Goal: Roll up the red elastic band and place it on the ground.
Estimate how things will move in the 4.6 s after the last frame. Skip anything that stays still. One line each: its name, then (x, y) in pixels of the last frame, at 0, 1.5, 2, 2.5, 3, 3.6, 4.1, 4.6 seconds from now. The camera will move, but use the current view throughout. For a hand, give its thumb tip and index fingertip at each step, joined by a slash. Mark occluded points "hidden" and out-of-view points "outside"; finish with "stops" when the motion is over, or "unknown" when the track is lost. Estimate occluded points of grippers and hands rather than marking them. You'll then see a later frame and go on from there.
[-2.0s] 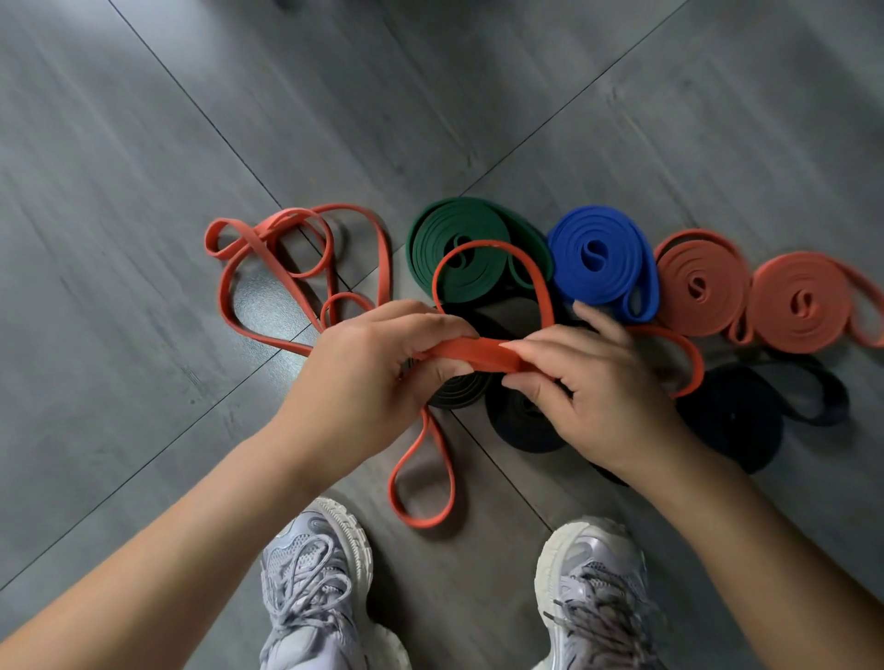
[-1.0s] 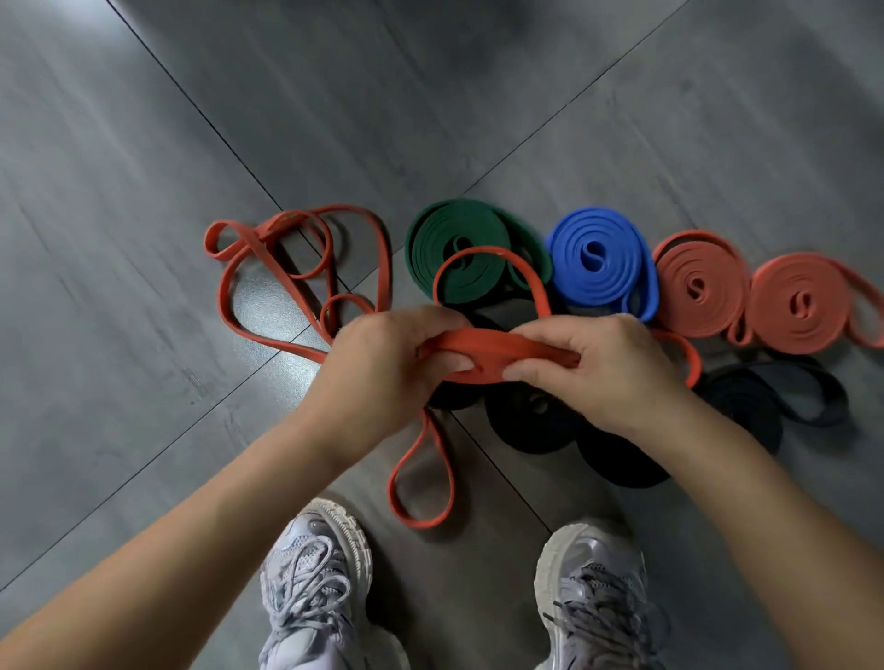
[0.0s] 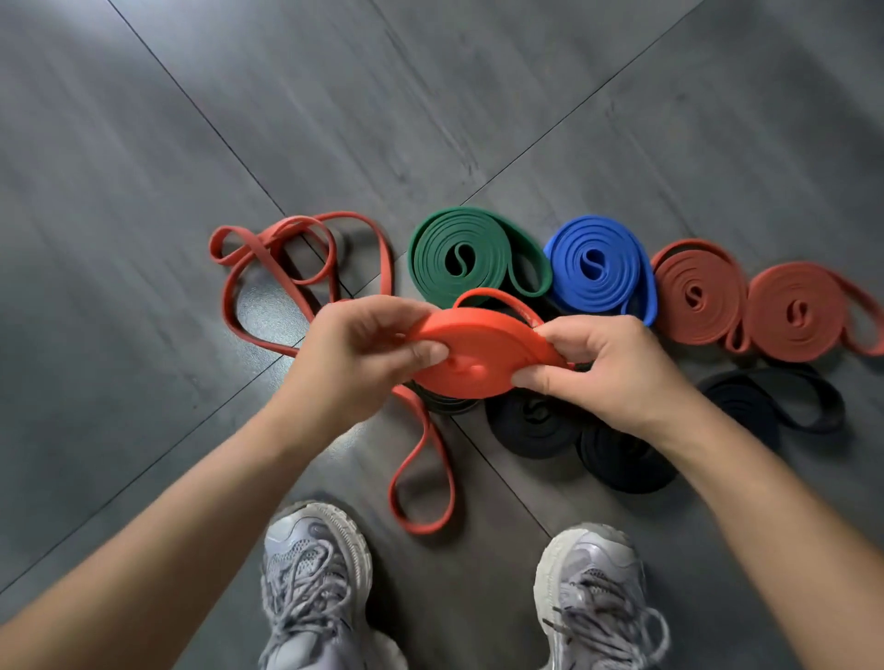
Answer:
bright orange-red elastic band: (472, 355) (434, 372) (429, 356) (446, 357) (471, 376) (467, 405) (459, 379) (486, 398)
left hand: (446, 354)/(451, 321) (414, 375)/(424, 346) (411, 354)/(426, 322) (441, 357)/(444, 333) (459, 367)/(468, 339) (464, 393)/(475, 360) (446, 371)/(456, 331) (472, 387)/(511, 331)
right hand: (509, 386)/(504, 352) (516, 398)/(519, 378) (532, 397)/(559, 395) (482, 352)/(473, 325) (499, 380)/(496, 358) (480, 400)/(476, 380) (501, 364)/(486, 354) (499, 382)/(486, 361)

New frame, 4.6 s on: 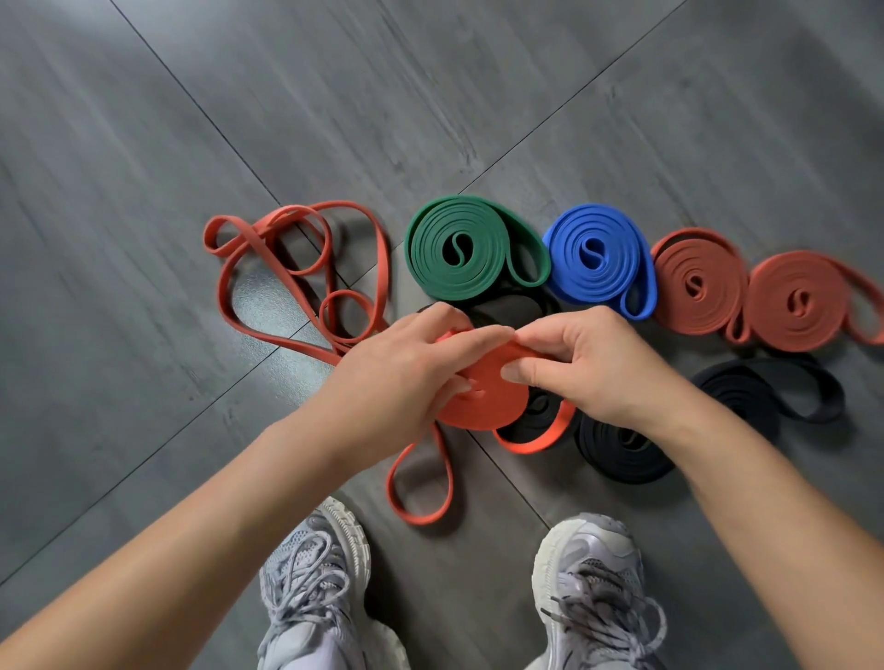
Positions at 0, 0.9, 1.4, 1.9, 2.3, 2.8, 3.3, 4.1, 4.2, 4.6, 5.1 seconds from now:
bright orange-red elastic band: (483, 388) (479, 381) (468, 374) (471, 359) (459, 331) (366, 178) (324, 229) (397, 300) (424, 319) (444, 315) (462, 318)
left hand: (470, 377)/(509, 320) (481, 363)/(479, 331) (459, 361)/(456, 338) (459, 352)/(461, 326) (455, 319)/(455, 294) (339, 155)/(325, 109) (305, 212)/(296, 180) (377, 292)/(378, 262) (403, 313)/(408, 283) (439, 311)/(434, 285) (437, 303)/(438, 274)
right hand: (497, 372)/(483, 350) (508, 377)/(502, 352) (512, 371)/(509, 351) (513, 364)/(506, 352) (517, 362)/(510, 349) (534, 347)/(538, 331) (626, 332)/(620, 326) (589, 352)/(598, 349) (561, 346)/(566, 323) (477, 335)/(460, 290) (509, 335)/(500, 287)

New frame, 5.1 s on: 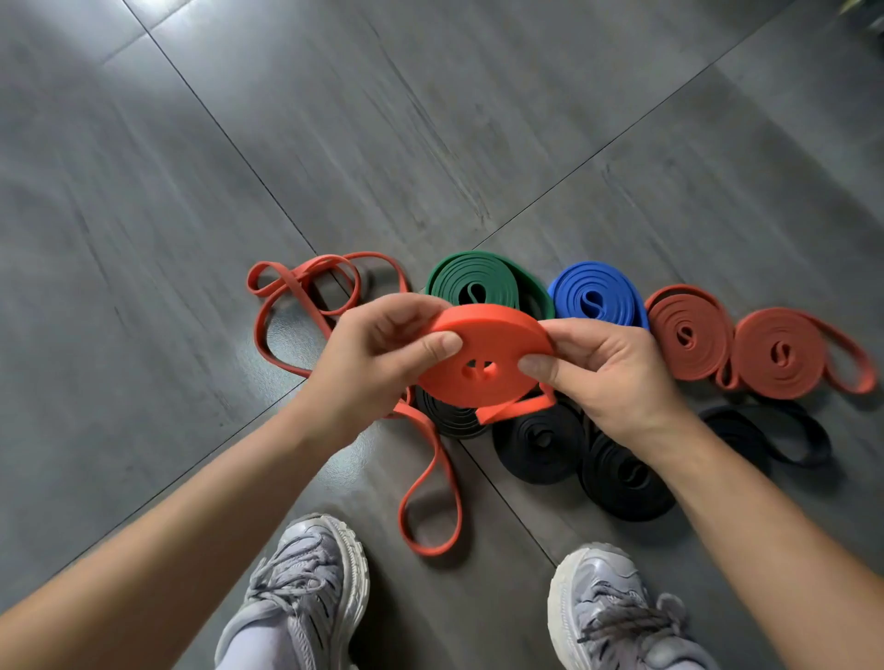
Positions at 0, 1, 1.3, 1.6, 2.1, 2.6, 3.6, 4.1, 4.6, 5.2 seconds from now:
bright orange-red elastic band: (482, 356) (473, 384) (478, 372) (487, 406) (490, 406) (504, 371) (525, 416) (567, 426) (574, 397) (576, 390)
left hand: (463, 343)/(464, 320) (462, 367)/(467, 346) (456, 354)/(465, 332) (477, 400)/(485, 357) (476, 386)/(506, 347) (487, 353)/(492, 316) (556, 381)/(554, 364) (598, 390)/(597, 379) (583, 364)/(590, 360) (588, 356)/(589, 356)
right hand: (520, 372)/(513, 332) (507, 392)/(499, 361) (522, 377)/(517, 340) (520, 406)/(512, 382) (535, 389)/(547, 376) (570, 358)/(572, 349) (571, 386)/(576, 367) (606, 385)/(608, 367) (627, 357)/(633, 337) (601, 381)/(623, 335)

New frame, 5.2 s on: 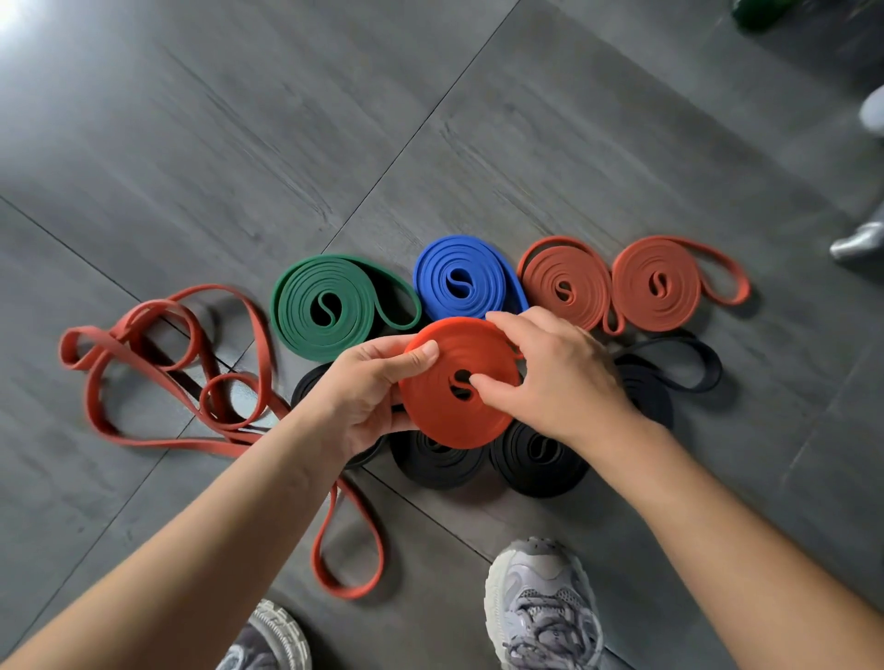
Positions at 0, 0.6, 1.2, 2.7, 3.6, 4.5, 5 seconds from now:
bright orange-red elastic band: (460, 383) (639, 320) (826, 291) (735, 283) stops
coral red elastic band: (197, 397) (197, 397) (197, 397) (197, 397) (229, 416) (338, 414) (344, 401)
left hand: (441, 354)/(452, 348) (591, 354)/(574, 319) (644, 361)/(666, 304) (332, 426)/(344, 370) (352, 529)/(338, 531) (276, 455)/(272, 416) (269, 451)/(269, 407)
right hand: (468, 375)/(484, 315) (649, 314)/(676, 315) (835, 286)/(866, 311) (499, 347)/(515, 306) (336, 568)/(350, 520) (300, 462)/(276, 418) (317, 429)/(307, 413)

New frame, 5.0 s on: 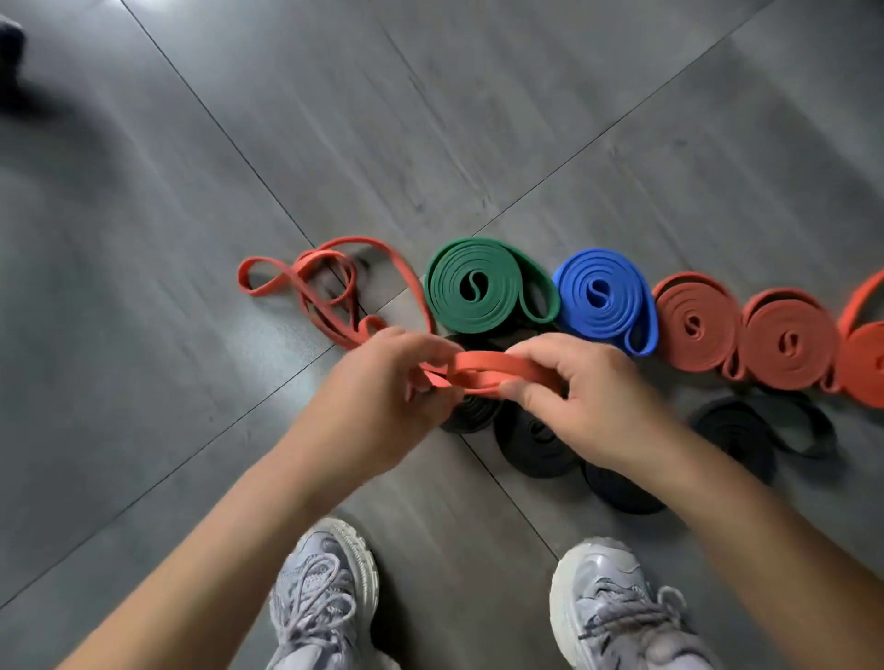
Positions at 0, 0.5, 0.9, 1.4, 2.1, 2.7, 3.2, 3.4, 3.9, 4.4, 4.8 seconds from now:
coral red elastic band: (481, 372) (500, 395) (511, 353) (500, 396) (491, 393) (484, 346) (471, 366) (478, 356) (487, 390) (485, 337) (490, 379)
left hand: (459, 392)/(467, 356) (501, 416)/(500, 399) (503, 359)/(518, 339) (489, 405)/(500, 388) (491, 390)/(502, 362) (465, 339)/(470, 327) (469, 372)/(465, 358) (477, 360)/(486, 351) (485, 394)/(483, 378) (478, 340)/(486, 323) (490, 373)/(485, 333)
right hand: (497, 385)/(490, 370) (513, 418)/(509, 386) (516, 388)/(502, 351) (500, 409)/(491, 399) (492, 411)/(485, 395) (486, 369)/(477, 350) (502, 365)/(492, 341) (495, 363)/(484, 340) (489, 397)/(479, 390) (501, 369)/(480, 332) (494, 392)/(481, 378)

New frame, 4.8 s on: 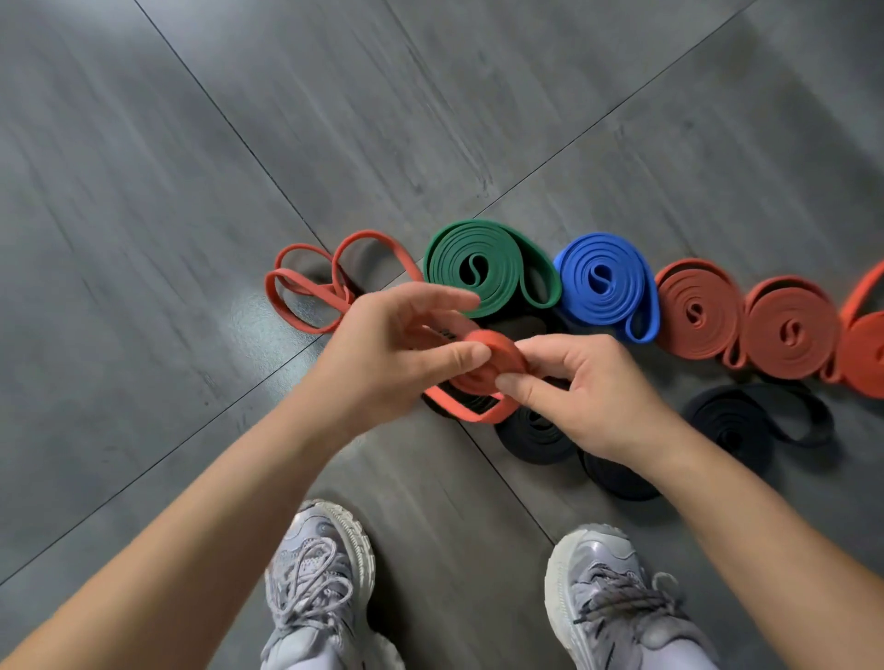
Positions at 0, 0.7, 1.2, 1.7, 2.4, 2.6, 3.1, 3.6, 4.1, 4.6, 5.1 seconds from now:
coral red elastic band: (490, 362) (468, 393) (463, 334) (484, 357) (477, 293) (483, 290) (498, 339) (485, 360) (482, 342) (449, 345) (435, 318)
left hand: (490, 356)/(485, 315) (475, 405)/(473, 385) (452, 338)/(459, 315) (483, 355)/(479, 317) (468, 297)/(472, 260) (465, 292)/(477, 268) (476, 321)/(480, 310) (485, 344)/(488, 322) (477, 336)/(478, 315) (453, 335)/(457, 315) (429, 296)/(432, 273)
right hand: (493, 376)/(480, 362) (470, 413)/(470, 411) (493, 352)/(489, 329) (488, 373)/(477, 358) (513, 319)/(509, 299) (508, 329)/(502, 302) (521, 354)/(504, 329) (500, 378)/(498, 353) (496, 358)/(491, 342) (474, 375)/(474, 344) (480, 330)/(485, 316)

